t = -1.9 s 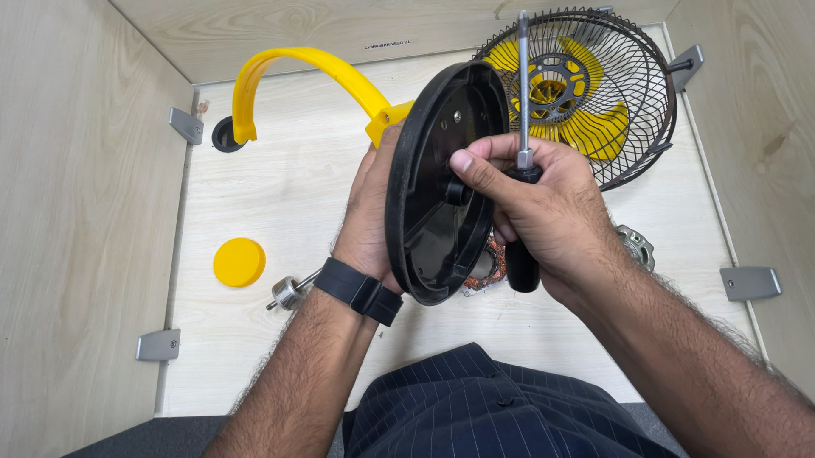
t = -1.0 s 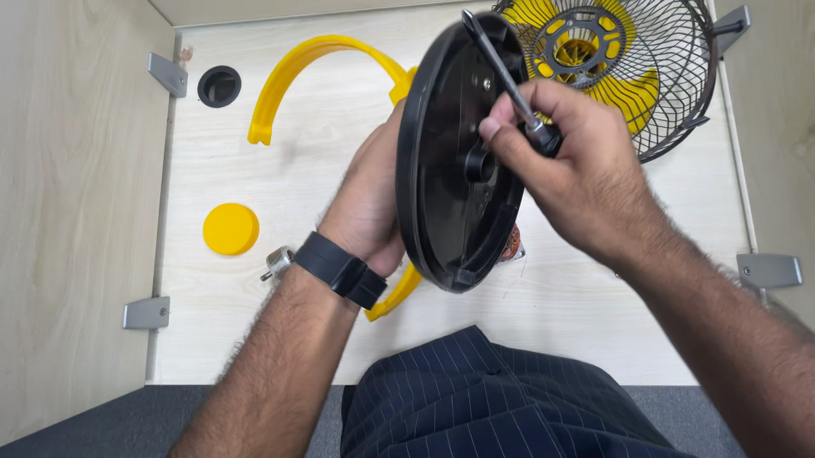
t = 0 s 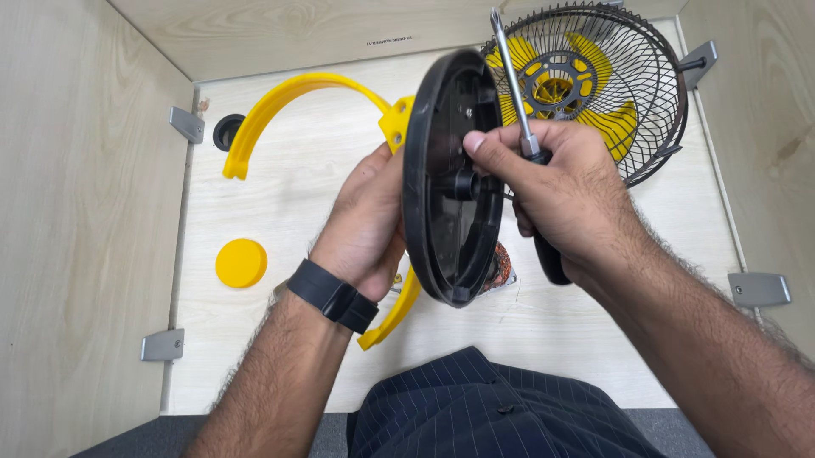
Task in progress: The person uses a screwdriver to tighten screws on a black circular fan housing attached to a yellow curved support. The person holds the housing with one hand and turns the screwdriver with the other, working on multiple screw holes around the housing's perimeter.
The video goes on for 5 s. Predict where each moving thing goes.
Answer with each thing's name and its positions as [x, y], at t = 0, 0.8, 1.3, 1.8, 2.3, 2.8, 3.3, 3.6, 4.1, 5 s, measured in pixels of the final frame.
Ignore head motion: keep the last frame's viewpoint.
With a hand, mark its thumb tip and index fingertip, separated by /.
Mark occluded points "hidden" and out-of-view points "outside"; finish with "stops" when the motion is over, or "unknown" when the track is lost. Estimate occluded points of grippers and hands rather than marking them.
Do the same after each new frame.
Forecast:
black round fan housing with yellow curved support: [450, 178] [462, 203] [460, 189] [456, 198] [452, 195] [464, 207] [453, 189] [456, 189] [453, 192] [444, 207]
black-handled screwdriver: [534, 155] [527, 180] [548, 171] [520, 181] [532, 182] [521, 194] [526, 174] [511, 188] [520, 175] [517, 186]
left hand: [422, 137]/[449, 139] [432, 168]/[446, 168] [434, 157]/[452, 151] [426, 168]/[433, 152] [421, 161]/[432, 148] [440, 175]/[444, 158] [424, 165]/[434, 149] [426, 164]/[431, 143] [423, 166]/[431, 147] [420, 165]/[437, 146]
right hand: [475, 148]/[483, 167] [480, 182]/[489, 186] [485, 165]/[493, 164] [473, 169]/[477, 189] [481, 174]/[478, 167] [484, 181]/[481, 198] [474, 176]/[477, 165] [477, 162]/[475, 201] [467, 176]/[465, 170] [456, 185]/[461, 176]

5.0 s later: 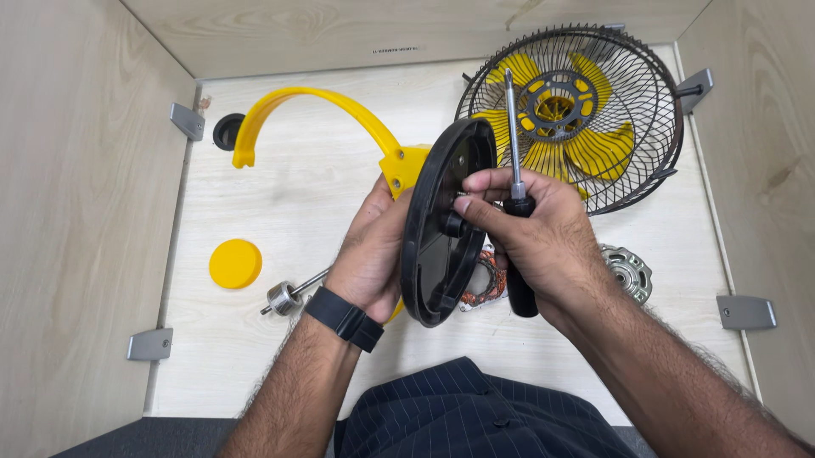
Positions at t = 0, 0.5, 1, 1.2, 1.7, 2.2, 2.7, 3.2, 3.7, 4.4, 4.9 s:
black round fan housing with yellow curved support: [446, 220] [444, 228] [451, 228] [454, 234] [460, 232] [463, 231] [469, 237] [445, 209] [419, 177] [343, 131] [341, 133]
black-handled screwdriver: [518, 204] [512, 208] [520, 214] [517, 215] [529, 207] [530, 213] [542, 204] [563, 188] [536, 200] [421, 287] [430, 275]
small silver screw: [461, 193] hidden hidden hidden hidden hidden hidden [490, 184] [439, 250] [391, 312] hidden
left hand: [424, 178]/[441, 160] [423, 181]/[433, 160] [429, 177]/[437, 163] [434, 183]/[441, 169] [434, 181]/[448, 166] [438, 176]/[451, 166] [447, 183]/[454, 174] [411, 160]/[437, 158] [369, 141]/[405, 143] [287, 102]/[311, 109] [281, 103]/[306, 108]
right hand: [458, 200]/[464, 191] [463, 194]/[471, 224] [485, 177]/[480, 215] [476, 192]/[474, 223] [478, 210]/[480, 201] [483, 184]/[485, 215] [485, 206]/[491, 193] [506, 182]/[508, 168] [479, 184]/[479, 192] [402, 314]/[403, 308] [399, 299]/[417, 298]

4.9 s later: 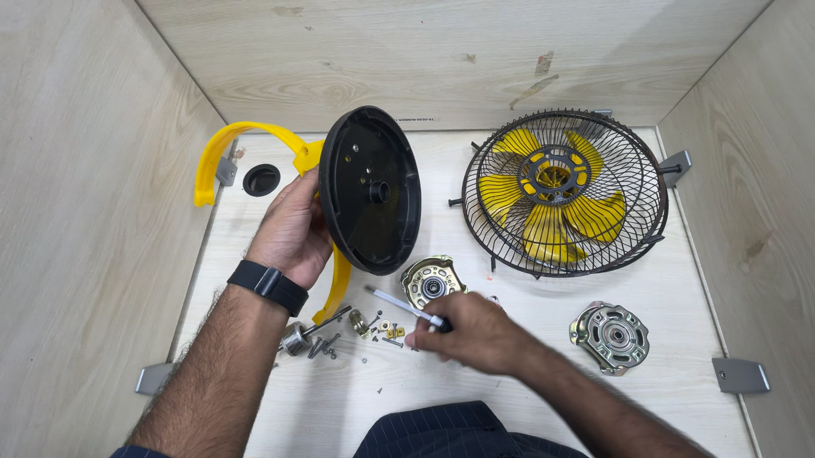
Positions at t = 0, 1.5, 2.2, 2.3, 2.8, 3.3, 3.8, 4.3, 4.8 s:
black round fan housing with yellow curved support: [369, 191] [405, 170] [418, 180] [415, 182] [415, 195] [439, 237] [440, 243] [433, 236] [432, 230]
black-handled screwdriver: [439, 323] [500, 214] [509, 210] [508, 209] [525, 219] [564, 247] [564, 253] [557, 240] [558, 259]
left hand: [323, 164]/[341, 168] [336, 152]/[362, 154] [359, 149]/[385, 153] [357, 151]/[381, 154] [377, 164]/[394, 156] [426, 215]/[428, 209] [428, 220]/[428, 213] [425, 203]/[423, 202] [416, 204]/[418, 196]
right hand: [410, 345]/[426, 345] [492, 233]/[492, 204] [498, 227]/[498, 195] [504, 231]/[503, 204] [538, 225]/[557, 244] [571, 251]/[605, 287] [579, 262]/[581, 271] [563, 268]/[578, 228] [633, 225]/[567, 260]

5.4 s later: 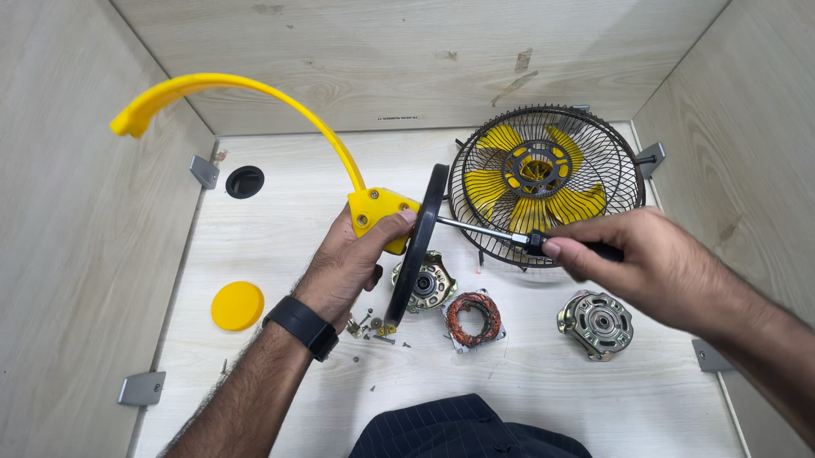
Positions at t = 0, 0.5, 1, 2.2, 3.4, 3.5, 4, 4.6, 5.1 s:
black round fan housing with yellow curved support: [416, 244] [417, 220] [426, 222] [428, 196] [422, 221] [425, 217] [421, 224] [410, 237] [408, 223]
black-handled screwdriver: [535, 243] [538, 230] [543, 261] [530, 241] [537, 246] [540, 248] [543, 262] [531, 250] [526, 265]
left hand: [404, 217]/[400, 217] [394, 187]/[393, 189] [389, 205]/[390, 202] [402, 167]/[408, 186] [405, 164]/[417, 191] [399, 165]/[411, 195] [401, 176]/[399, 190] [390, 195]/[387, 204] [391, 185]/[385, 193]
right hand: [553, 251]/[557, 250] [561, 247]/[563, 225] [593, 234]/[557, 273] [568, 240]/[555, 270] [557, 280]/[568, 241] [550, 276]/[565, 241] [591, 243]/[592, 310] [551, 284]/[565, 250] [569, 250]/[545, 296]

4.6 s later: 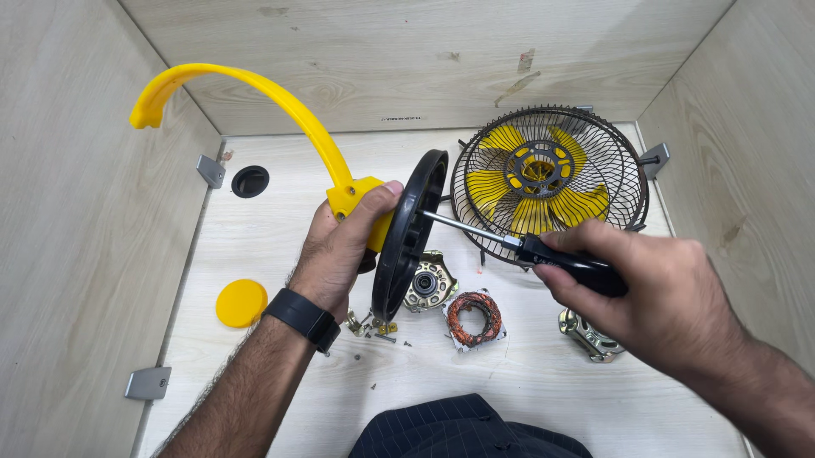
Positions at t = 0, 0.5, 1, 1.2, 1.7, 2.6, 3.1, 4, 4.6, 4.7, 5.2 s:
black round fan housing with yellow curved support: [409, 234] [406, 220] [419, 243] [410, 242] [401, 240] [404, 203] [405, 213] [404, 222] [417, 228] [419, 229] [403, 238]
black-handled screwdriver: [528, 248] [524, 263] [543, 282] [530, 266] [523, 235] [517, 222] [520, 244] [526, 231] [536, 260] [537, 268] [499, 267]
left hand: [389, 192]/[386, 202] [389, 183]/[385, 191] [406, 205]/[406, 217] [395, 200]/[395, 218] [391, 188]/[391, 213] [360, 141]/[379, 175] [380, 163]/[390, 180] [382, 168]/[381, 199] [384, 186]/[398, 202] [389, 192]/[401, 202] [359, 179]/[381, 179]
right hand: [548, 282]/[562, 248] [566, 248]/[543, 294] [570, 264]/[561, 310] [544, 269]/[547, 306] [524, 255]/[533, 218] [539, 262]/[542, 208] [548, 257]/[551, 286] [539, 262]/[547, 220] [568, 260]/[538, 256] [579, 259]/[538, 262] [524, 262]/[539, 316]

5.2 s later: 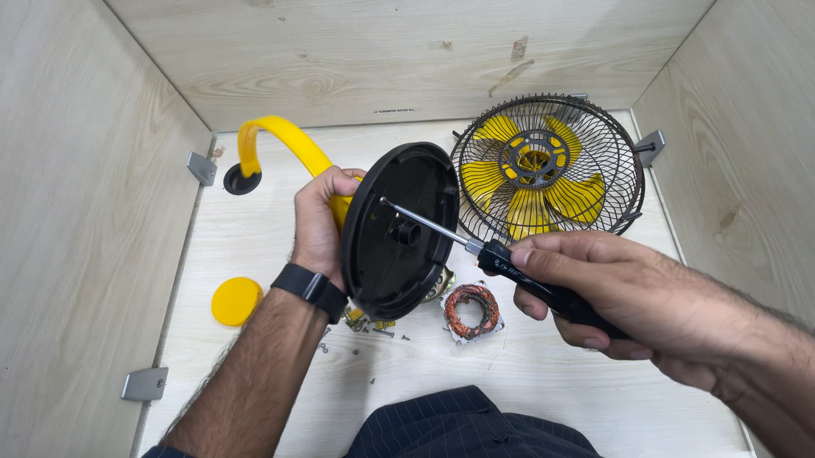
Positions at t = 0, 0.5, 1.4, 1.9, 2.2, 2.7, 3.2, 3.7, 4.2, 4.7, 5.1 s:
black-handled screwdriver: [497, 258] [488, 260] [508, 274] [507, 278] [504, 270] [508, 244] [512, 263] [511, 260] [508, 269] [516, 283] [511, 270]
left hand: [352, 171]/[375, 171] [356, 187]/[362, 198] [375, 155]/[380, 148] [347, 122]/[372, 171] [353, 142]/[365, 175] [350, 142]/[361, 171] [342, 130]/[358, 159] [350, 136]/[365, 163] [344, 148]/[360, 176] [365, 155]/[378, 180] [361, 163]/[371, 186]
right hand: [522, 252]/[537, 307] [506, 290]/[518, 257] [562, 291]/[533, 285] [542, 280]/[531, 286] [527, 277]/[525, 284] [520, 275]/[534, 232] [577, 253]/[534, 258] [533, 282]/[526, 259] [548, 265]/[570, 309] [538, 273]/[530, 309] [529, 297]/[541, 274]

